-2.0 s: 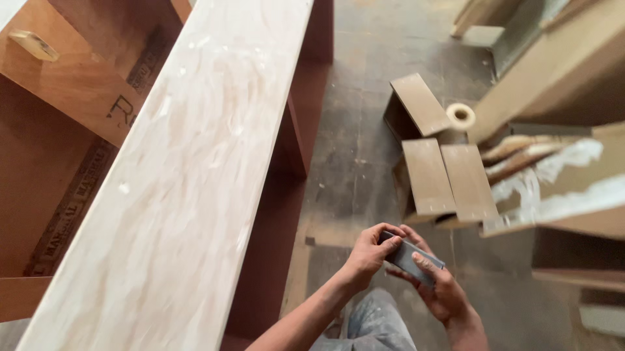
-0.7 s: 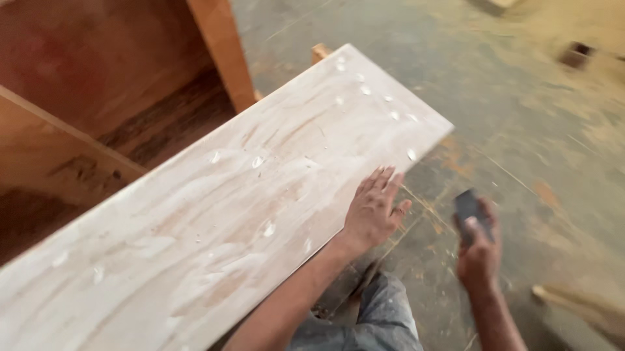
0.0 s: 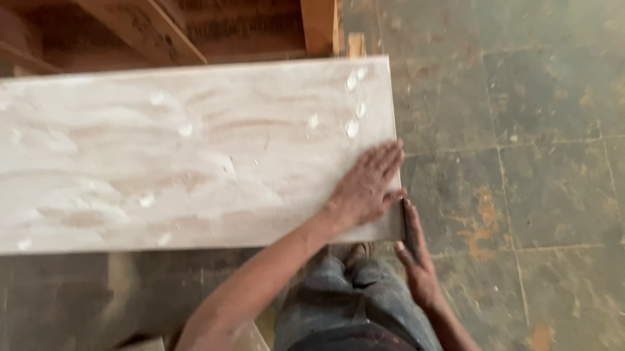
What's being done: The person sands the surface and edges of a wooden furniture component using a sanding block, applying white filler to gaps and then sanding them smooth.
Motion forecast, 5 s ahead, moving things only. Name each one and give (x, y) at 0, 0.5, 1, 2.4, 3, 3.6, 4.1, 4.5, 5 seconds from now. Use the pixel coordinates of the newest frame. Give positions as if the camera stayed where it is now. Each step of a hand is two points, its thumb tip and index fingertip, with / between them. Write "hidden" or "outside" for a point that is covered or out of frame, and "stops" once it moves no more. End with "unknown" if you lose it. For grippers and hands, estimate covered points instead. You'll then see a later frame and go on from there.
dark gray folded sandpaper: (409, 230) (418, 194) (422, 211) (412, 220) (407, 147) (400, 160) (405, 172) (405, 110) (405, 154)
left hand: (410, 192)/(404, 147) (402, 153)/(390, 121) (392, 143)/(385, 114) (386, 137)/(383, 110) (391, 137)/(389, 108) (386, 127)/(379, 99) (387, 128)/(381, 99) (390, 128)/(383, 99) (386, 125)/(381, 97)
right hand: (399, 241)/(410, 204) (410, 208)/(418, 170) (420, 223)/(416, 183) (407, 230)/(408, 192) (394, 159)/(409, 124) (392, 177)/(402, 141) (394, 186)/(406, 145) (398, 127)/(406, 92) (401, 168)/(407, 135)

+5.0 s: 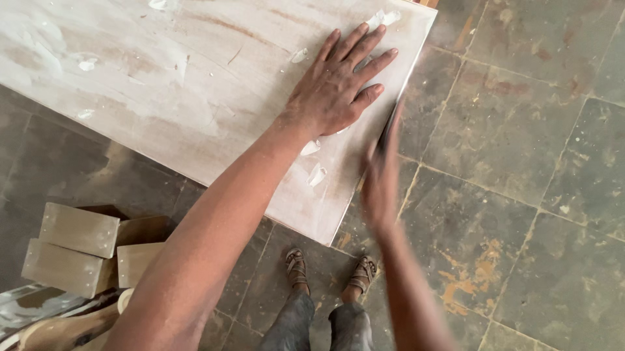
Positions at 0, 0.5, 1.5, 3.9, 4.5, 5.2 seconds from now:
dark gray folded sandpaper: (387, 132) (373, 169) (361, 199) (386, 139) (318, 282) (325, 172)
left hand: (381, 87)/(393, 50) (372, 88)/(394, 51) (375, 89)/(396, 54) (376, 84)/(391, 54) (390, 94)/(400, 84) (303, 173)/(311, 153)
right hand: (373, 145)/(402, 111) (352, 185)/(387, 139) (340, 208)/(374, 170) (408, 170)/(388, 125) (343, 290)/(326, 258) (427, 120)/(393, 113)

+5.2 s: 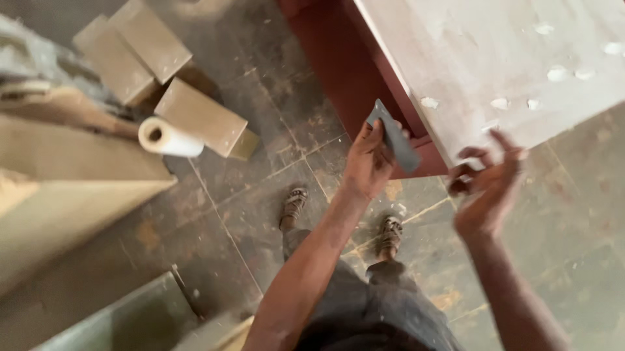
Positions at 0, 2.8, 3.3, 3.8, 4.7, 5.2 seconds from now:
dark gray folded sandpaper: (394, 137) (405, 82) (431, 112) (482, 185) (364, 69) (402, 137)
left hand: (380, 126)/(393, 116) (374, 65)/(406, 72) (396, 78)/(416, 94) (447, 157)/(459, 174) (335, 49)/(369, 64) (390, 112)/(376, 99)

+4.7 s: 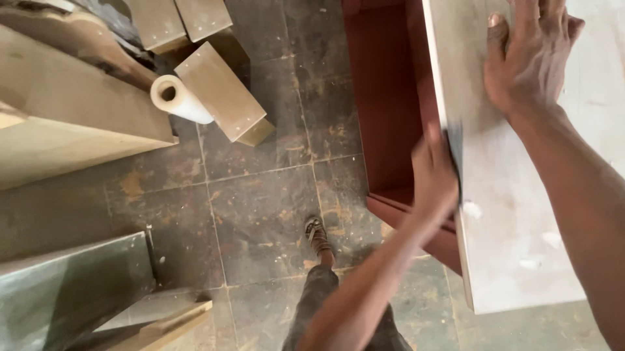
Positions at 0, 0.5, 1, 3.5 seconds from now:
dark gray folded sandpaper: (455, 161) (450, 237) (452, 231) (436, 121)
left hand: (437, 127)/(461, 155) (452, 208)/(443, 183) (430, 198)/(457, 219) (418, 93)/(444, 99)
right hand: (508, 29)/(512, 7) (506, 25)/(512, 20) (485, 25)/(493, 37) unknown

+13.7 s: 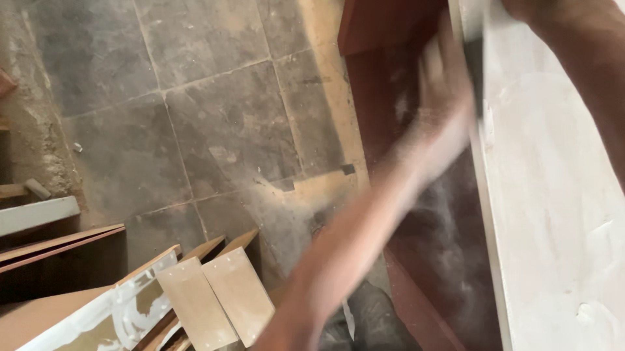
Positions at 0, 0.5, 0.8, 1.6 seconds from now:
dark gray folded sandpaper: (475, 76) (487, 173) (469, 1) (497, 97)
left hand: (450, 41)/(482, 77) (463, 104)/(480, 111) outside (471, 31)/(478, 49)

